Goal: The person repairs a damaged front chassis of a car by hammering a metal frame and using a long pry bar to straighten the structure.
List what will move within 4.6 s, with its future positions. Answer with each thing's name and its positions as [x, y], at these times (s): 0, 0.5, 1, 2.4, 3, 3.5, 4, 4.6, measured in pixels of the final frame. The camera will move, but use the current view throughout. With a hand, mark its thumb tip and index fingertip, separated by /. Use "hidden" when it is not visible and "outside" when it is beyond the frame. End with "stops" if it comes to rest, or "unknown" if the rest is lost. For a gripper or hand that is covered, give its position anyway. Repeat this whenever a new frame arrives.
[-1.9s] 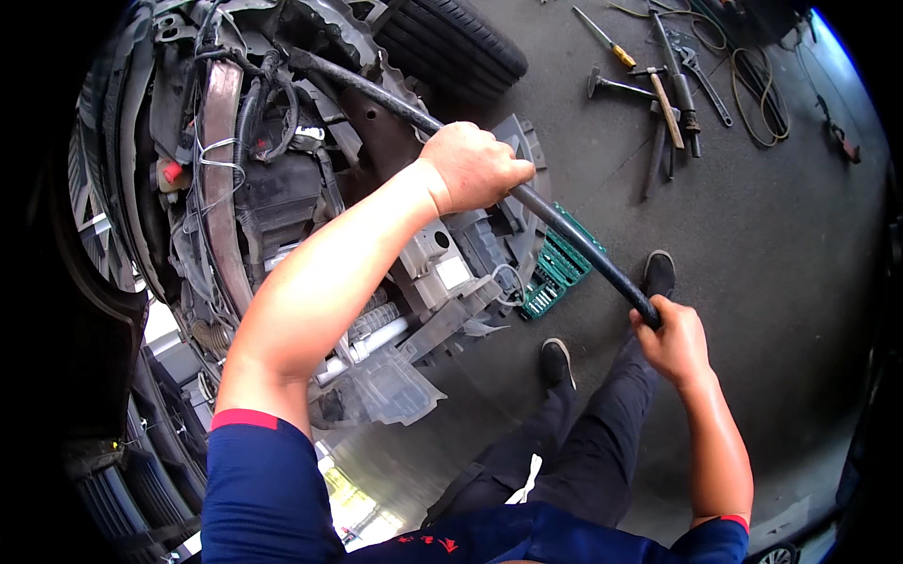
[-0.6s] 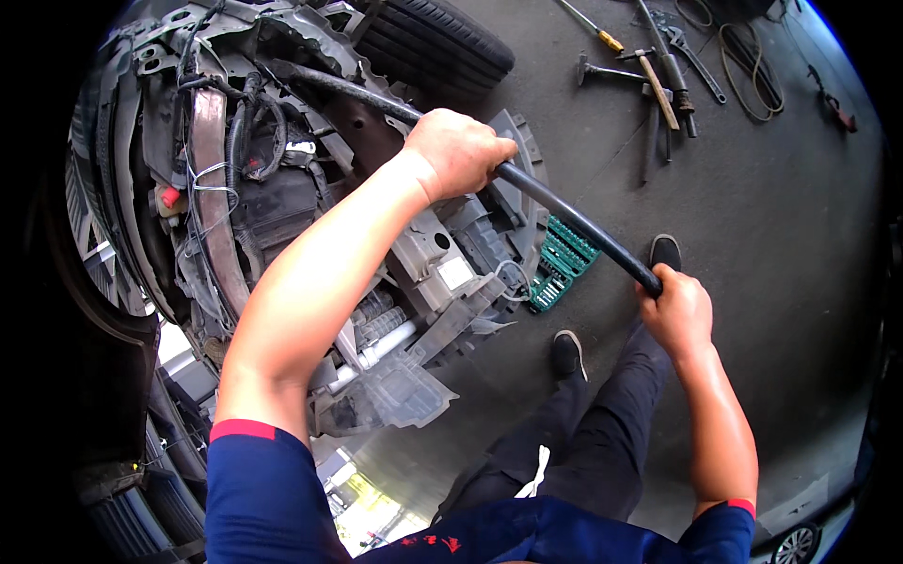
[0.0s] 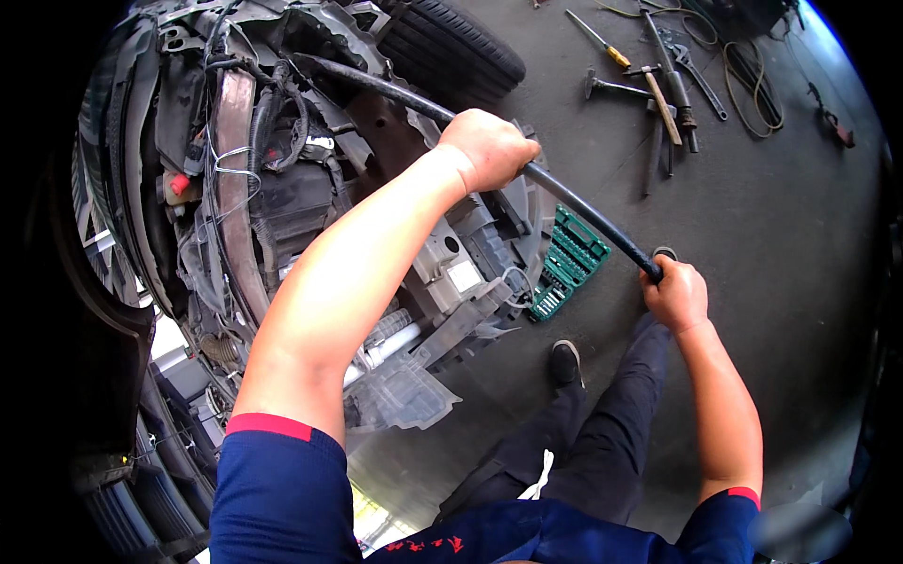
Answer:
long black pry bar: [494, 144] [492, 149] [495, 151] [498, 77] [496, 15] outside [589, 21] [522, 42]
left hand: [512, 160]/[514, 160] [511, 159]/[512, 158] [512, 158]/[515, 157] [550, 77]/[554, 71] outside outside/[598, 6] [647, 16]/[622, 21] [696, 51]/[665, 56]
right hand: [647, 274]/[654, 273] [643, 270]/[653, 275] [641, 266]/[654, 269] [744, 162]/[752, 155] [809, 61]/[785, 54] [781, 36]/[760, 42] [780, 83]/[783, 104] [663, 107]/[666, 121]

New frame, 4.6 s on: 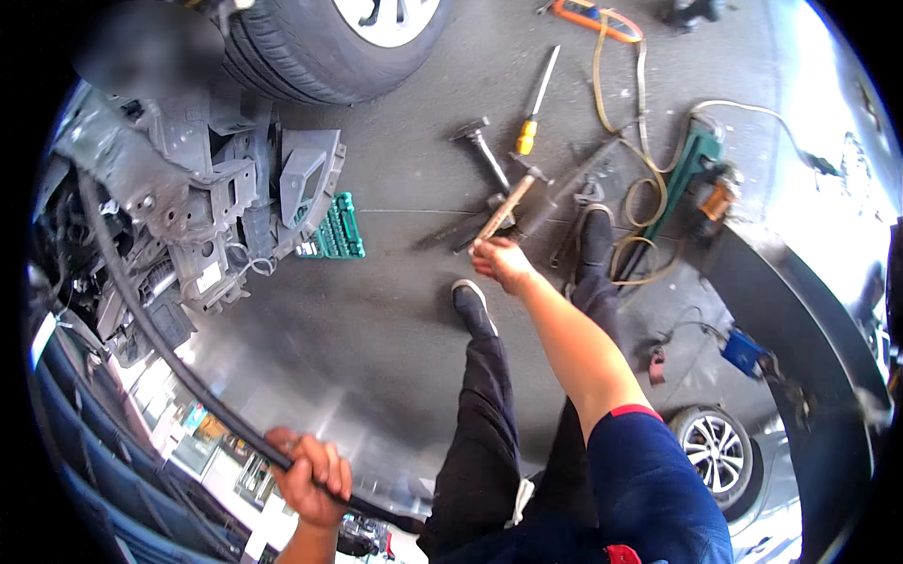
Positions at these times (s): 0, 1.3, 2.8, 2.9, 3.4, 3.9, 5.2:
long black pry bar: [198, 388] [226, 320] [286, 329] [286, 330] [290, 320] [266, 309] [309, 258]
heavy hammer with metal pipe handle: [463, 230] [574, 264] [601, 164] [219, 230] [719, 211] [156, 266] [765, 159]
left hand: [302, 454]/[289, 430] [370, 487]/[363, 463] [477, 547]/[467, 542] [476, 539]/[461, 524] [493, 544]/[484, 544] outside [604, 541]/[606, 536]
right hand: [477, 241]/[478, 241] [555, 230]/[558, 239] [568, 126]/[566, 148] [281, 131]/[310, 150] [691, 181]/[727, 195] [220, 222]/[246, 227] [746, 152]/[775, 160]

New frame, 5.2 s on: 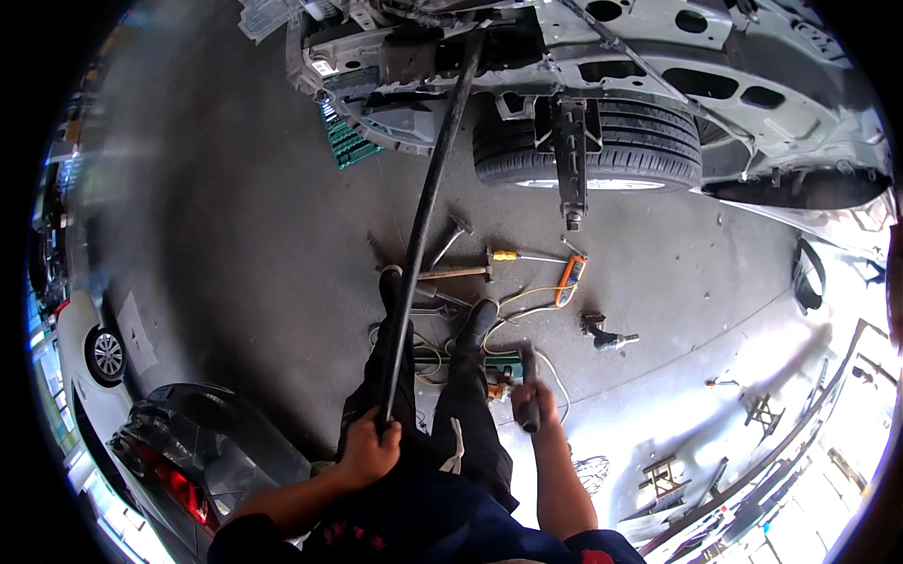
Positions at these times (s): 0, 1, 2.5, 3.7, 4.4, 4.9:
long black pry bar: [419, 233] [418, 236] [423, 245] [409, 242] [413, 241] [388, 240]
heavy hammer with metal pipe handle: [529, 384] [484, 258] [529, 338] [488, 275] [528, 422] [520, 341]
left hand: [397, 426]/[392, 427] [388, 433]/[383, 439] [369, 437]/[363, 435] [367, 421]/[358, 427] [369, 421]/[362, 424] [347, 419]/[337, 420]
right hand: [527, 377]/[532, 389] [489, 264]/[486, 280] [529, 339]/[532, 353] [490, 279]/[483, 288] [533, 399]/[536, 406] [526, 353]/[526, 373]

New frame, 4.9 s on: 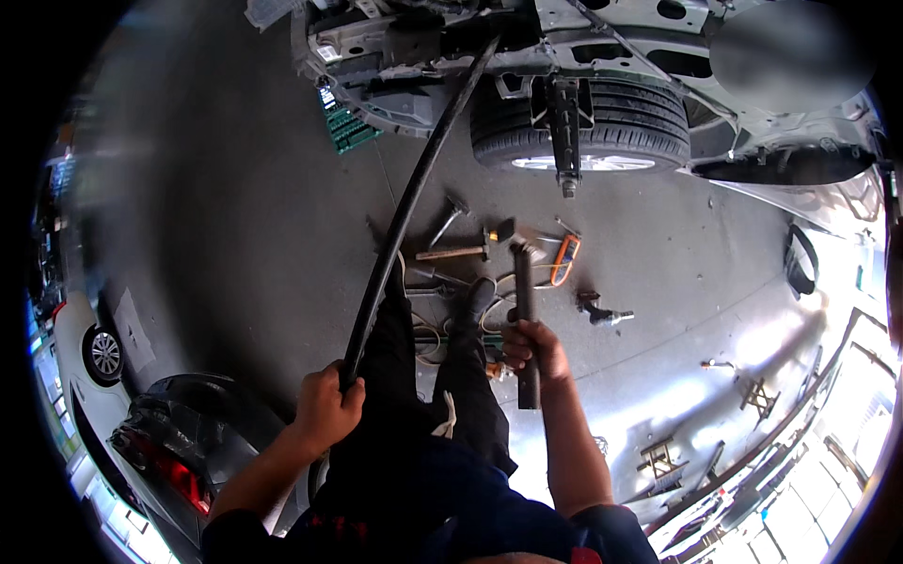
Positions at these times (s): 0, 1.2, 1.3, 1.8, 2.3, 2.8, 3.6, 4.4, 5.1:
long black pry bar: [402, 214] [421, 216] [429, 214] [418, 218] [415, 221] [405, 224] [421, 222] [418, 216] [383, 215]
heavy hammer with metal pipe handle: [525, 310] [530, 378] [522, 368] [543, 367] [507, 282] [524, 341] [530, 370] [531, 238] [482, 204]
left hand: [360, 388]/[350, 390] [369, 388]/[360, 392] [372, 386]/[362, 391] [359, 385]/[349, 387] [347, 381]/[341, 385] [348, 384]/[340, 390] [360, 382]/[348, 383] [358, 387]/[352, 387] [335, 393]/[326, 398]
right hand: [531, 322]/[531, 341] [533, 359]/[535, 367] [529, 346]/[531, 355] [546, 361]/[549, 372] [510, 286]/[511, 300] [534, 344]/[531, 351] [527, 358]/[529, 370] [544, 253]/[526, 254] [514, 270]/[513, 291]

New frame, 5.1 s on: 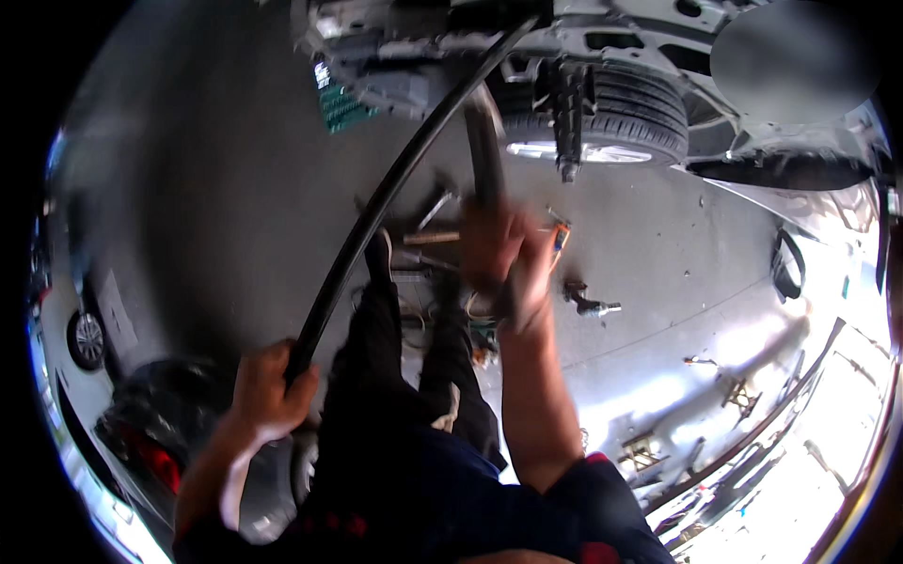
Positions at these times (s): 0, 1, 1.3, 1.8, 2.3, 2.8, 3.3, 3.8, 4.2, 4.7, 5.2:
long black pry bar: [385, 195] [455, 196] [475, 197] [460, 181] [453, 187] [449, 194] [435, 199] [422, 207] [429, 213] [423, 214] [432, 221]
heavy hammer with metal pipe handle: [490, 190] [488, 306] [479, 327] [462, 310] [498, 302] [519, 314] [513, 276] [537, 230] [552, 398] [593, 368] [568, 390]
left hand: [324, 377]/[314, 382] [342, 359]/[346, 350] [345, 350]/[353, 331] [353, 315]/[353, 310] [367, 356]/[368, 354] [379, 361]/[382, 359] [381, 370]/[375, 347] [357, 399]/[348, 394] [361, 401]/[357, 397] [393, 404]/[376, 384] [374, 394]/[363, 392]
right hand: [517, 259]/[515, 281] [490, 319]/[487, 323] [478, 329]/[480, 338] [460, 317]/[463, 329] [491, 311]/[488, 321] [516, 319]/[517, 334] [518, 285]/[521, 300] [552, 261]/[528, 254] [559, 379]/[558, 384] [600, 374]/[599, 387] [572, 387]/[574, 398]

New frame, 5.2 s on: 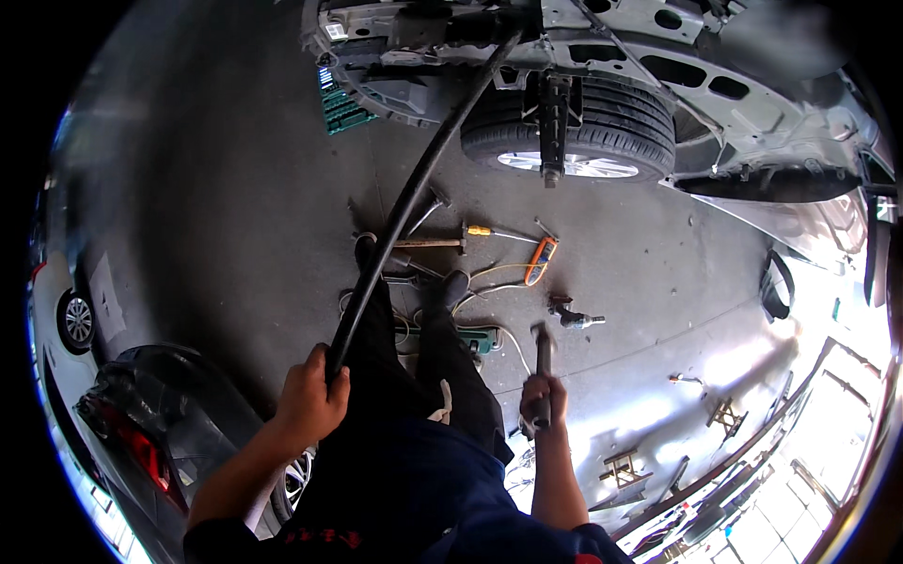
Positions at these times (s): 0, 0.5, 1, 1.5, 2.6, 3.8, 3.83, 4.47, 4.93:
long black pry bar: [402, 202] [390, 203] [384, 200] [387, 204] [394, 200] [397, 199] [396, 200] [389, 194] [397, 200]
heavy hammer with metal pipe handle: [543, 376] [489, 231] [483, 228] [483, 231] [521, 358] [507, 326] [503, 314] [527, 350] [513, 362]
left hand: [344, 371]/[333, 369] [329, 360]/[317, 356] [323, 362]/[312, 357] [331, 365]/[320, 362] stops
right hand: [547, 374]/[549, 385] [501, 236]/[491, 239] [493, 225]/[494, 240] [492, 224]/[496, 243] [525, 354]/[528, 370] [512, 329]/[514, 343] [508, 318]/[509, 331] [536, 353]/[532, 357] [522, 348]/[520, 345]

